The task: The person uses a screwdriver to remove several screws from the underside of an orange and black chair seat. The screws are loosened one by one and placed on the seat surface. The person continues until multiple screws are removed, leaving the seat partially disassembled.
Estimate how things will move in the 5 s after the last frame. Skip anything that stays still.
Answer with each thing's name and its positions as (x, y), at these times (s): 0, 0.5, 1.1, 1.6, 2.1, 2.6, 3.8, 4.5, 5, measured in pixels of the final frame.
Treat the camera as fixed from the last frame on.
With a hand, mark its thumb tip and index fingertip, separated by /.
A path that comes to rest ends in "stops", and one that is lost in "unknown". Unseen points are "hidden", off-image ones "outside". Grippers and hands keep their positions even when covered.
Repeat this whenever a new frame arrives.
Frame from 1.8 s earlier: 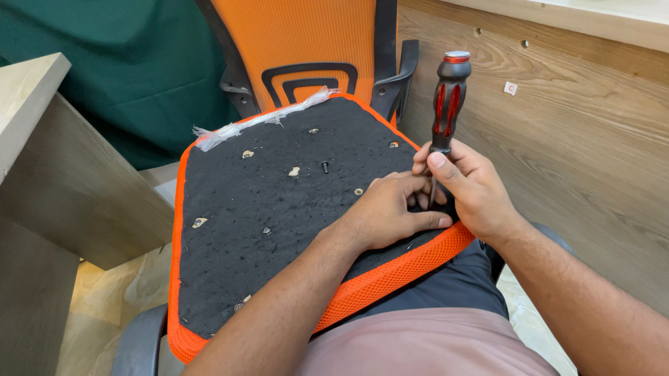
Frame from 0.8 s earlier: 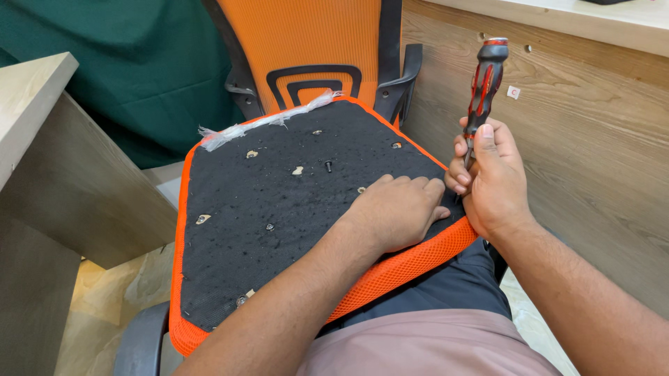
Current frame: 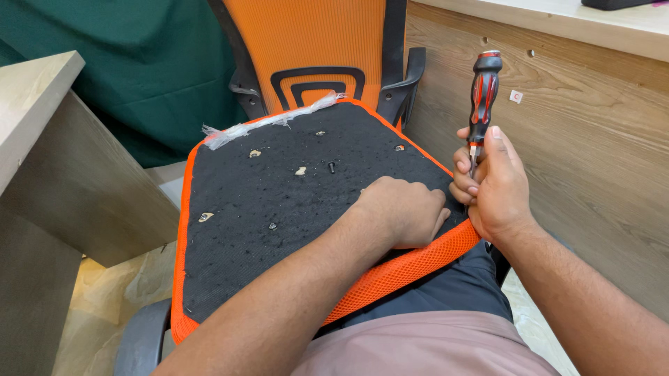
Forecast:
red and black screwdriver: (480, 117) (487, 113) (466, 115) (452, 127) (451, 136) (463, 127) (480, 130) (476, 124) (476, 125)
left hand: (444, 214)/(422, 213) (453, 213)/(427, 217) (446, 221)/(432, 203) (443, 224)/(428, 216) (444, 231)/(427, 225) (448, 230)/(443, 215) (443, 230)/(439, 214) (447, 223)/(426, 217) (455, 220)/(431, 217)
right hand: (498, 129)/(465, 135) (515, 116)/(469, 133) (488, 121)/(446, 144) (487, 98)/(438, 137) (483, 59)/(437, 130) (479, 50)/(452, 108) (481, 127)/(464, 127) (473, 130)/(459, 124) (473, 129)/(458, 125)

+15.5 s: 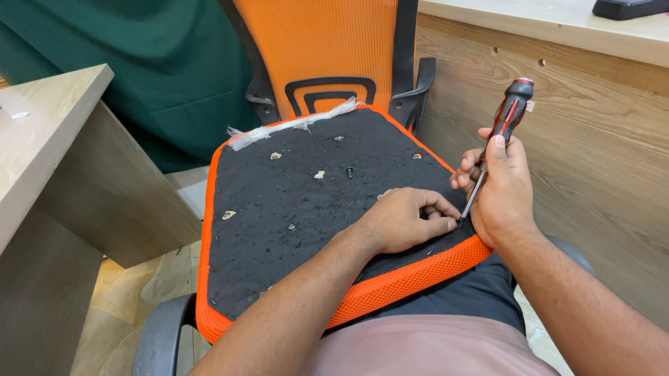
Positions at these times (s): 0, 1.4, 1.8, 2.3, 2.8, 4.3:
red and black screwdriver: (500, 138) (495, 137) (488, 136) (489, 137) (483, 133) (466, 134)
left hand: (457, 226)/(456, 219) (461, 228)/(443, 225) (459, 226)/(440, 223) (459, 222)/(451, 220) stops
right hand: (500, 138)/(484, 133) (495, 137)/(481, 134) (490, 136)/(474, 135) (490, 136)/(475, 136) (484, 131)/(469, 132) (502, 119)/(451, 156)

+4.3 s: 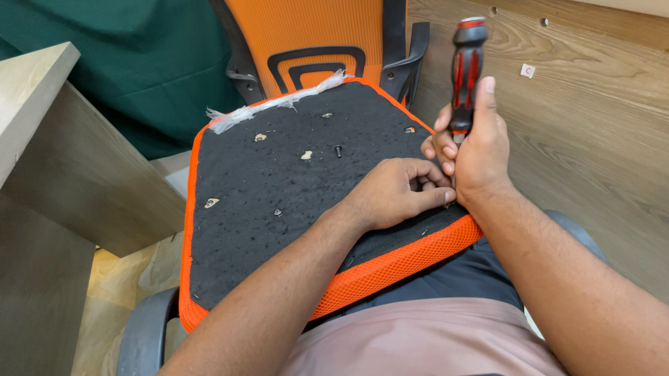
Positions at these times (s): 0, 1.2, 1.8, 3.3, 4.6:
red and black screwdriver: (463, 99) (465, 90) (455, 100) (451, 89) (428, 105)
left hand: (450, 199)/(441, 196) (453, 198)/(444, 193) (452, 193)/(451, 186) (453, 209)/(454, 192) (453, 214)/(454, 202)
right hand: (502, 81)/(446, 125) (506, 51)/(458, 118) (509, 34)/(444, 118) (463, 106)/(424, 116) (430, 97)/(413, 120)

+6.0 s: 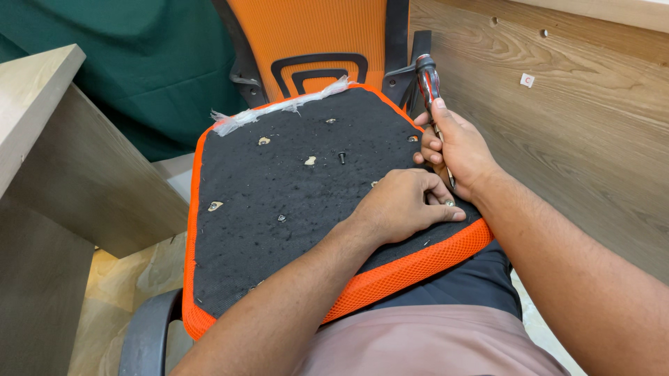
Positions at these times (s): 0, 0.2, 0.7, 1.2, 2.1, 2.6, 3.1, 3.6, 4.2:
red and black screwdriver: (436, 111) (435, 111) (436, 110) (437, 111) (436, 113) (422, 116) (424, 125) (432, 128) (306, 117)
orange and black chair seat: (322, 205) (322, 205) (322, 205) (322, 205) (322, 205) (322, 205) (334, 201) (345, 203) (353, 202)
silver screw: (450, 204) (448, 204) (448, 205) (428, 200) (394, 193) stops
left hand: (458, 221)/(440, 212) (466, 221)/(454, 201) (467, 221)/(455, 202) (465, 201)/(438, 206) (335, 200)/(335, 183) (269, 205)/(269, 193) (291, 209)/(271, 184) (302, 213)/(282, 182) (305, 216)/(297, 191)
right hand: (438, 100)/(420, 122) (439, 100)/(420, 123) (440, 100)/(422, 122) (440, 99)/(421, 123) (438, 101)/(420, 124) (422, 112)/(412, 137) (416, 123)/(415, 147) (431, 128)/(427, 153) (306, 127)/(290, 135)

